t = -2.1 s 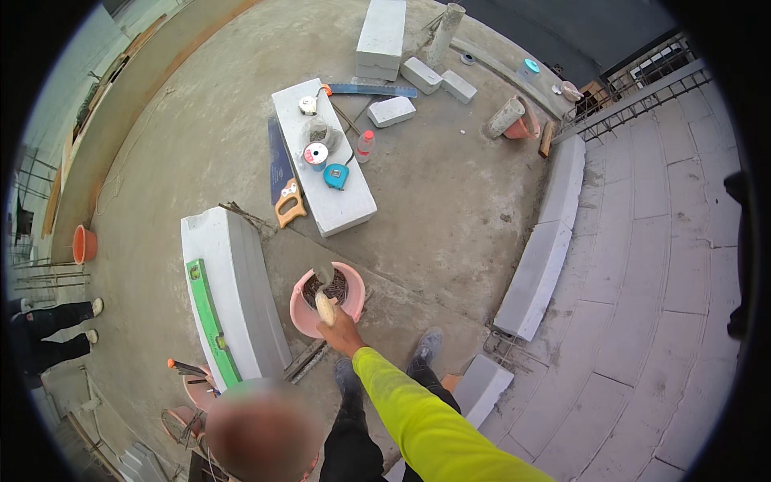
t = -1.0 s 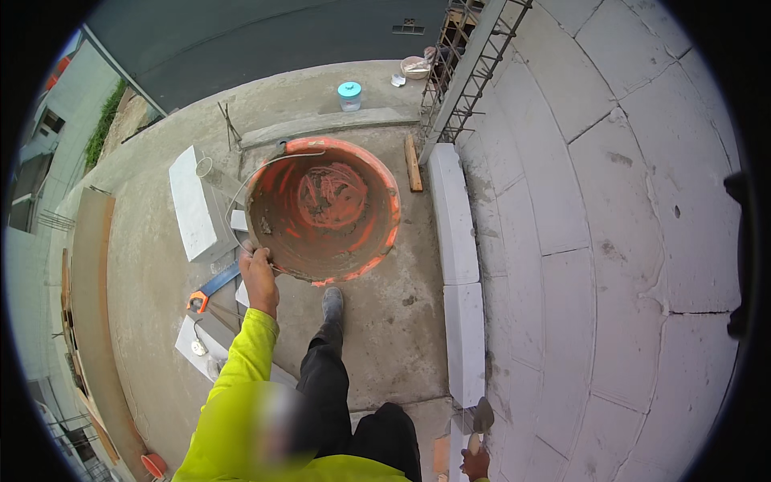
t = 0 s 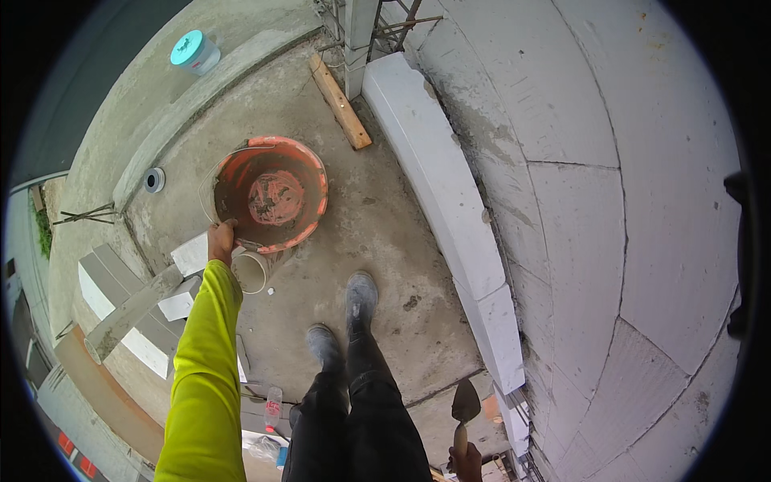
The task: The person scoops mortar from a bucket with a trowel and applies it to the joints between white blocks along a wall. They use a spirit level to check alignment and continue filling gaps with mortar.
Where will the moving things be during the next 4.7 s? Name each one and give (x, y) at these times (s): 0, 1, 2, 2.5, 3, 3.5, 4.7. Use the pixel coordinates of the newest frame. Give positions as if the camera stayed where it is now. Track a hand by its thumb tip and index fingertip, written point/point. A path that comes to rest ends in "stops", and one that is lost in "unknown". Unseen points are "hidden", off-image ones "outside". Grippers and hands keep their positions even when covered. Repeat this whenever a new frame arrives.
steel trowel with wooden handle: (464, 416) outside outside outside outside (519, 456) (519, 432)
empty orange bucket with wire handle: (271, 195) (444, 443) outside outside outside outside hidden
left hand: (234, 218)/(230, 223) (433, 478)/(433, 458) outside outside (501, 481)/(512, 472) (496, 480)/(508, 469) (494, 480)/(505, 469)
right hand: (449, 449)/(453, 451) outside outside outside outside (514, 458)/(513, 455) (509, 443)/(510, 438)

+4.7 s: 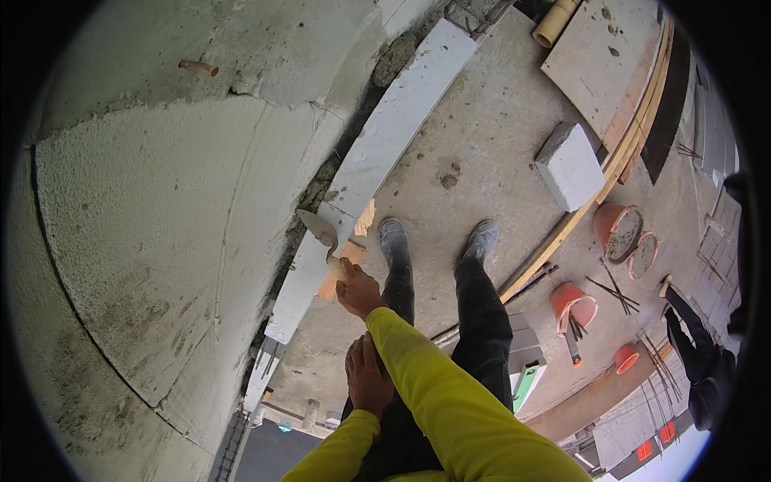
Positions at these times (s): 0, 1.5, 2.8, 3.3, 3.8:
steel trowel with wooden handle: (326, 245) (623, 279) (566, 378) (288, 471) (287, 481)
orange bucket of mortar: (618, 233) (618, 233) (531, 330) (325, 434) (295, 460)
left hand: (392, 362)/(367, 334) (401, 371)/(385, 350) (413, 456)/(408, 449) (453, 450)/(451, 442) (466, 465)/(470, 456)
right hand: (341, 284)/(345, 262) (615, 271)/(608, 272) (561, 411)/(562, 383) outside/(320, 475) outside/(292, 479)

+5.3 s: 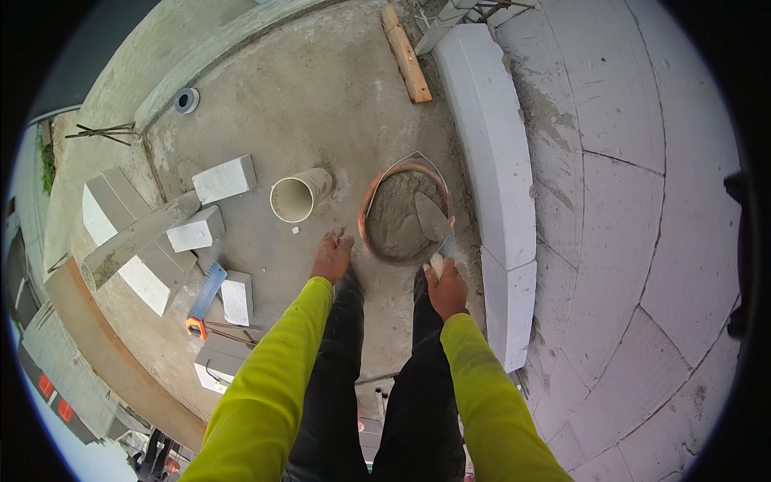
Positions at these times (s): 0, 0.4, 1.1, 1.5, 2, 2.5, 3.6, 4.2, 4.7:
steel trowel with wooden handle: (435, 231) (388, 245) (538, 120) (532, 136) (391, 248) (451, 231) (438, 242) (414, 253) (521, 103)
left hand: (347, 238)/(342, 228) (355, 214)/(362, 213) (323, 284)/(322, 282) (333, 254)/(329, 250) (360, 222)/(366, 221) (327, 249)/(320, 238) (340, 227)/(335, 216) (330, 229)/(325, 220) (309, 300)/(307, 294)
right hand: (424, 269)/(442, 265) (378, 261)/(383, 261) (525, 165)/(544, 149) (513, 186)/(531, 164) (393, 279)/(399, 270) (453, 273)/(449, 259) (445, 271)/(454, 253) (415, 295)/(412, 282) (510, 139)/(529, 126)

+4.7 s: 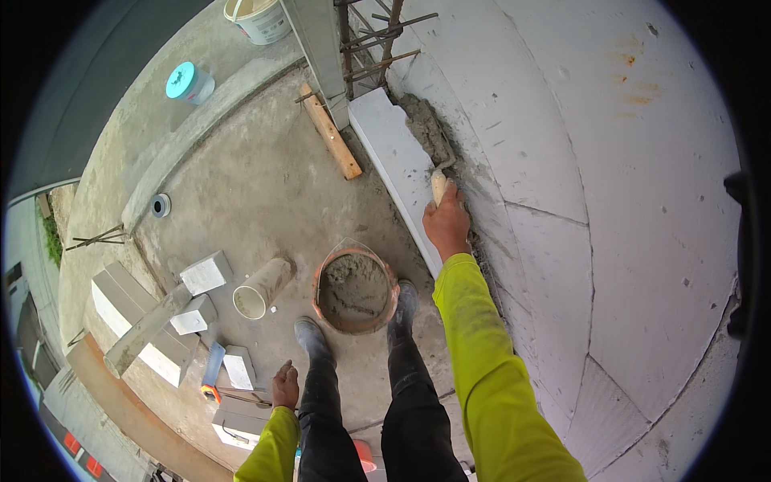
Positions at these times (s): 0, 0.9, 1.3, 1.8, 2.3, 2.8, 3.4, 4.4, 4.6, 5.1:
steel trowel with wooden handle: (438, 160) (426, 152) (425, 170) (375, 293) (362, 313) (390, 331) (475, 256) (377, 335) (440, 326) (478, 281)
left hand: (290, 370)/(290, 364) (284, 400)/(281, 391) (280, 397)/(277, 387) (302, 295)/(296, 283) (328, 297)/(333, 286) (319, 293)/(326, 279) (325, 296)/(329, 288) (338, 297)/(343, 290) (335, 294)/(340, 286) (331, 295)/(338, 289)
right hand: (433, 202)/(452, 182) (410, 180)/(411, 175) (407, 204)/(407, 204) (388, 324)/(391, 304) (362, 332)/(372, 317) (388, 362)/(395, 343) (473, 297)/(488, 275) (387, 369)/(387, 345) (438, 367)/(448, 342) (465, 315)/(480, 294)

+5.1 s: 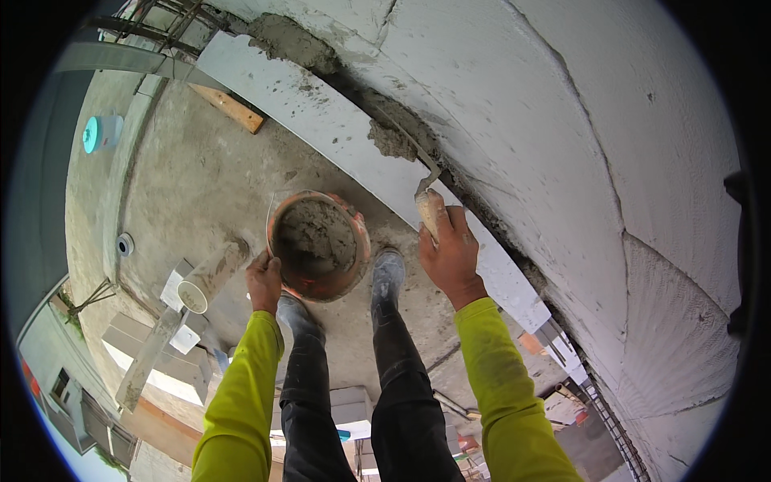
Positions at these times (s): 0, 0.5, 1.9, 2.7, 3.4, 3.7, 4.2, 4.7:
steel trowel with wooden handle: (423, 176) (421, 155) (427, 164) (340, 254) (320, 288) (437, 284) (489, 227) (401, 300)
orange bucket of mortar: (318, 245) (318, 245) (318, 245) (326, 248) (326, 250) (313, 243) (327, 250) (358, 311)
left hand: (274, 259)/(281, 250) (276, 258)/(281, 249) (279, 260)/(282, 254) (287, 266)/(284, 255) (282, 266)/(290, 253) (287, 265)/(287, 257) (302, 276)/(304, 261) (331, 351)/(336, 335)
right hand: (426, 228)/(430, 192) (428, 217)/(434, 180) (418, 215)/(427, 188) (366, 286)/(360, 265) (330, 322)/(328, 298) (438, 330)/(444, 298) (484, 275)/(495, 247) (418, 344)/(415, 320)

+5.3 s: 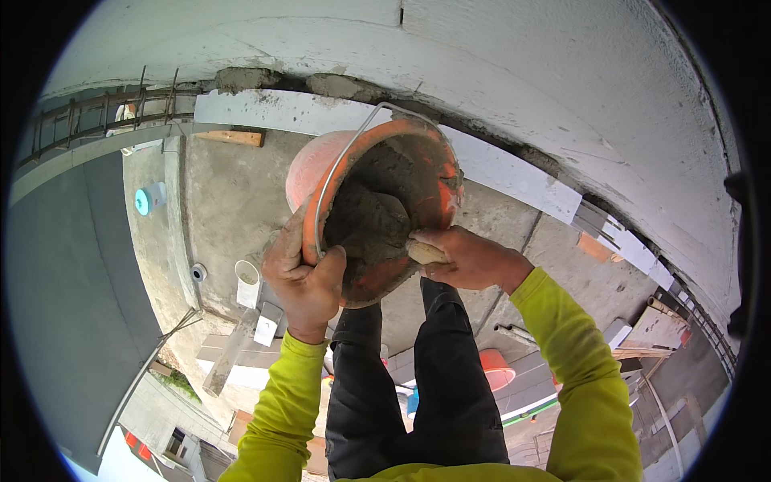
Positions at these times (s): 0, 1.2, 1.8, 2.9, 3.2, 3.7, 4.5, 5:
steel trowel with wooden handle: (395, 239) (434, 129) (371, 214) (337, 331) (369, 309) (439, 122) (286, 288) (229, 300)
orange bucket of mortar: (376, 207) (347, 248) (355, 242) (327, 302) (353, 263) (341, 241) (295, 286) (222, 364)
left hand: (331, 255)/(318, 203) (322, 285)/(314, 274) (325, 279)/(312, 253) (287, 354)/(278, 321) (308, 310)/(302, 290) (313, 281)/(305, 266) (250, 332)/(232, 299) (205, 405)/(171, 372)
right hand: (423, 270)/(410, 236) (452, 174)/(447, 144) (425, 262)/(400, 234) (364, 364)/(342, 326) (407, 346)/(382, 312) (465, 166)/(459, 134) (343, 336)/(311, 301) (326, 383)/(281, 339)

